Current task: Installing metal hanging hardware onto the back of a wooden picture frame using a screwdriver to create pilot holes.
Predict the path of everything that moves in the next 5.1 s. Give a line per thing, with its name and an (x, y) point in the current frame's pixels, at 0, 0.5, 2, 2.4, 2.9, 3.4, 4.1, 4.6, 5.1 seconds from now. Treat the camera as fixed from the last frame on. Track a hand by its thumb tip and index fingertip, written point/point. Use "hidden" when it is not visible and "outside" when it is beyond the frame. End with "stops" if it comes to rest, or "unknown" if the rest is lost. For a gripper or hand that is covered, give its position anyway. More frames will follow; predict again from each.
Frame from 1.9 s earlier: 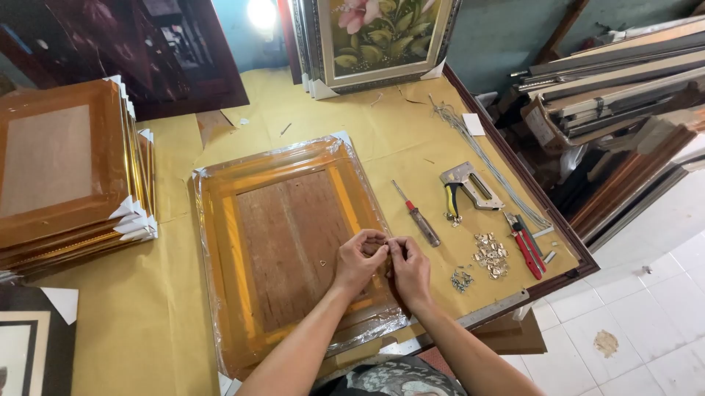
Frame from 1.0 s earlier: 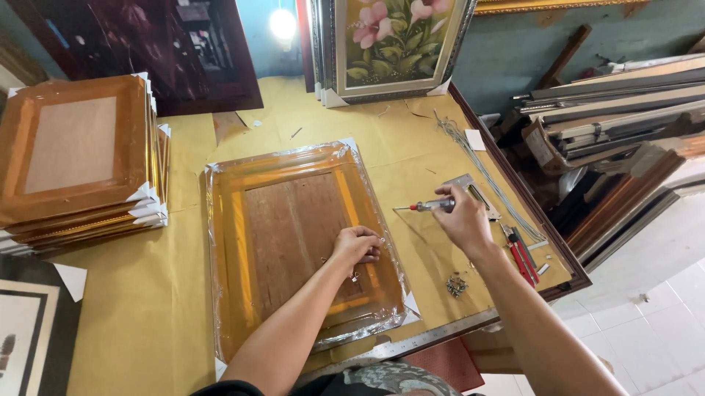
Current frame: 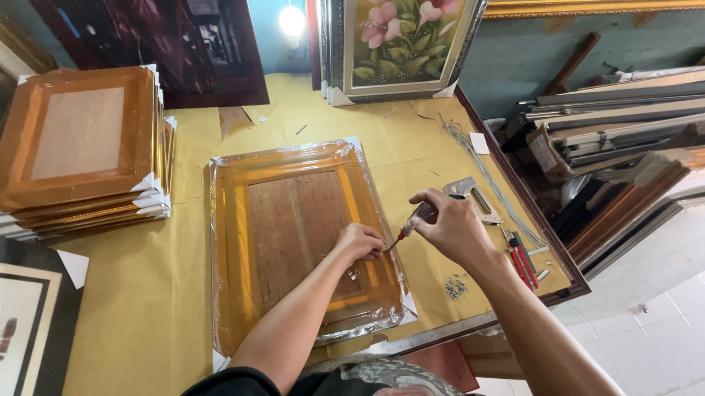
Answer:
screwdriver with red collar: (410, 225) (408, 229) (408, 231) (407, 231) (403, 234) (408, 233) (405, 240) stops
right hand: (412, 222)/(411, 203) (410, 228)/(406, 210) (408, 232)/(406, 214) (407, 232)/(404, 214) (408, 232)/(408, 231) (423, 224)/(412, 232) (405, 232)/(413, 240) (406, 232)/(412, 241) (400, 238)/(402, 247)

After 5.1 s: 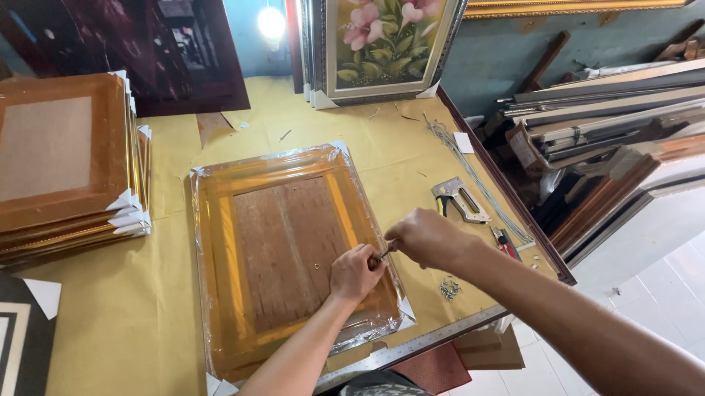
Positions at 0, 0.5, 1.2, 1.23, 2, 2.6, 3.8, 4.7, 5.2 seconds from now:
right hand: (394, 244)/(396, 253) (391, 241)/(396, 249) (400, 232)/(416, 251) (398, 232)/(414, 242) (406, 237)/(396, 245) (396, 237)/(395, 247) (394, 239)/(395, 242) (403, 233)/(427, 243) (399, 231)/(402, 247)

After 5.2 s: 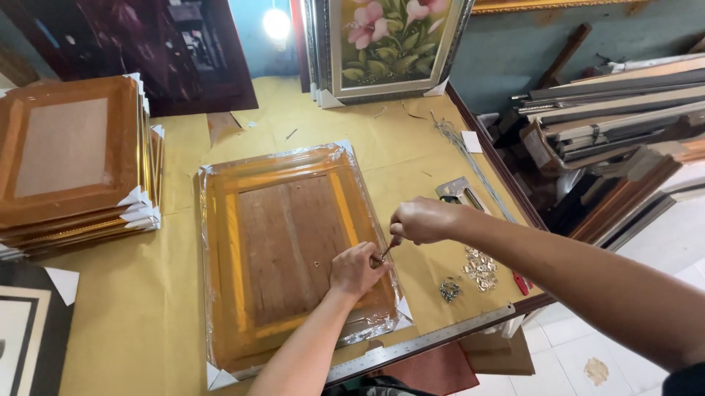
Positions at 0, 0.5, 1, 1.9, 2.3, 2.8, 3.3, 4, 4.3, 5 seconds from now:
screwdriver with red collar: (395, 240) (391, 249) (385, 251) (386, 241) (385, 249) (380, 247) (384, 239) (383, 239) (392, 247) (395, 240)
right hand: (392, 232)/(396, 248) (397, 248)/(397, 255) (404, 251)/(392, 257) (385, 243)/(387, 247) (406, 242)/(403, 254) (382, 247)/(384, 231) (383, 237)/(379, 234) (385, 234)/(382, 236) (392, 247)/(400, 235) (409, 243)/(391, 231)

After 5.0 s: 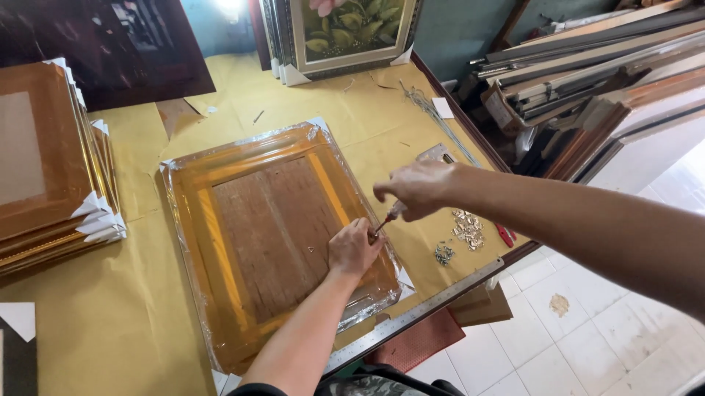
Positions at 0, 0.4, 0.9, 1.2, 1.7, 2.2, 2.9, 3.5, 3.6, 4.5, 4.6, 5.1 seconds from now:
right hand: (408, 213)/(387, 204) (380, 211)/(384, 216) (400, 218)/(394, 223) (385, 211)/(388, 218) (390, 218)/(384, 226) (417, 206)/(401, 208) (407, 201)/(395, 206) (397, 205)/(410, 214) (395, 211)/(401, 197) (401, 205)/(390, 219) (399, 216)/(392, 226) (393, 216)/(400, 218)

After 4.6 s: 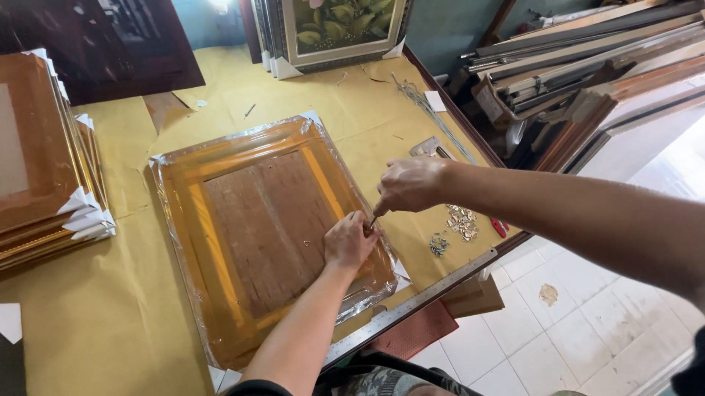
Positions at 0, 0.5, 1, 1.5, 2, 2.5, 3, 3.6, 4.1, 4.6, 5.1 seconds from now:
screwdriver with red collar: (379, 211) (384, 206) (382, 213) (379, 207) (375, 204) (382, 203) (377, 207) (377, 208) (377, 211) (396, 206) (430, 239)
left hand: (379, 232)/(366, 230) (379, 234)/(367, 227) (367, 244)/(362, 225) (367, 244)/(359, 223) (367, 242)/(360, 223) (367, 243)/(362, 225) (367, 243)/(364, 226) (368, 240)/(367, 230) (367, 239)/(367, 230) (368, 242)/(367, 227) (362, 222)/(371, 227)
right hand: (395, 207)/(387, 216) (388, 207)/(395, 208) (385, 214)/(391, 219) (392, 202)/(388, 209) (368, 206)/(375, 192) (379, 199)/(388, 204) (379, 206)/(380, 208) (380, 206)/(382, 212) (386, 204)/(375, 217) (403, 196)/(417, 212) (453, 245)/(442, 242)

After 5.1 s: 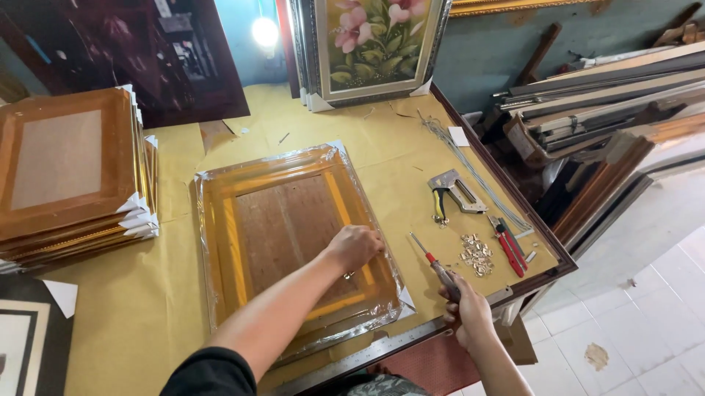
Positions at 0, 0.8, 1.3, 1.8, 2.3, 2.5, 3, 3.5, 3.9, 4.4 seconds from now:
screwdriver with red collar: (439, 271) (402, 226) (402, 226) (397, 232) stops
left hand: (372, 247)/(380, 253) (385, 253)/(381, 251) (338, 288)/(328, 271) (339, 280)/(340, 263) (338, 282)/(333, 276) (333, 281)/(330, 278) (318, 284)/(319, 281) (319, 284)/(321, 265) (324, 284)/(324, 270) (327, 287)/(326, 276)
right hand: (457, 276)/(447, 273) (415, 237)/(420, 236) (402, 241)/(420, 257) (357, 264)/(355, 257) (345, 276)/(348, 277) (345, 272)/(349, 275) (337, 276)/(336, 272) (332, 277)/(337, 276) (334, 281)/(331, 273) (337, 282)/(339, 278)

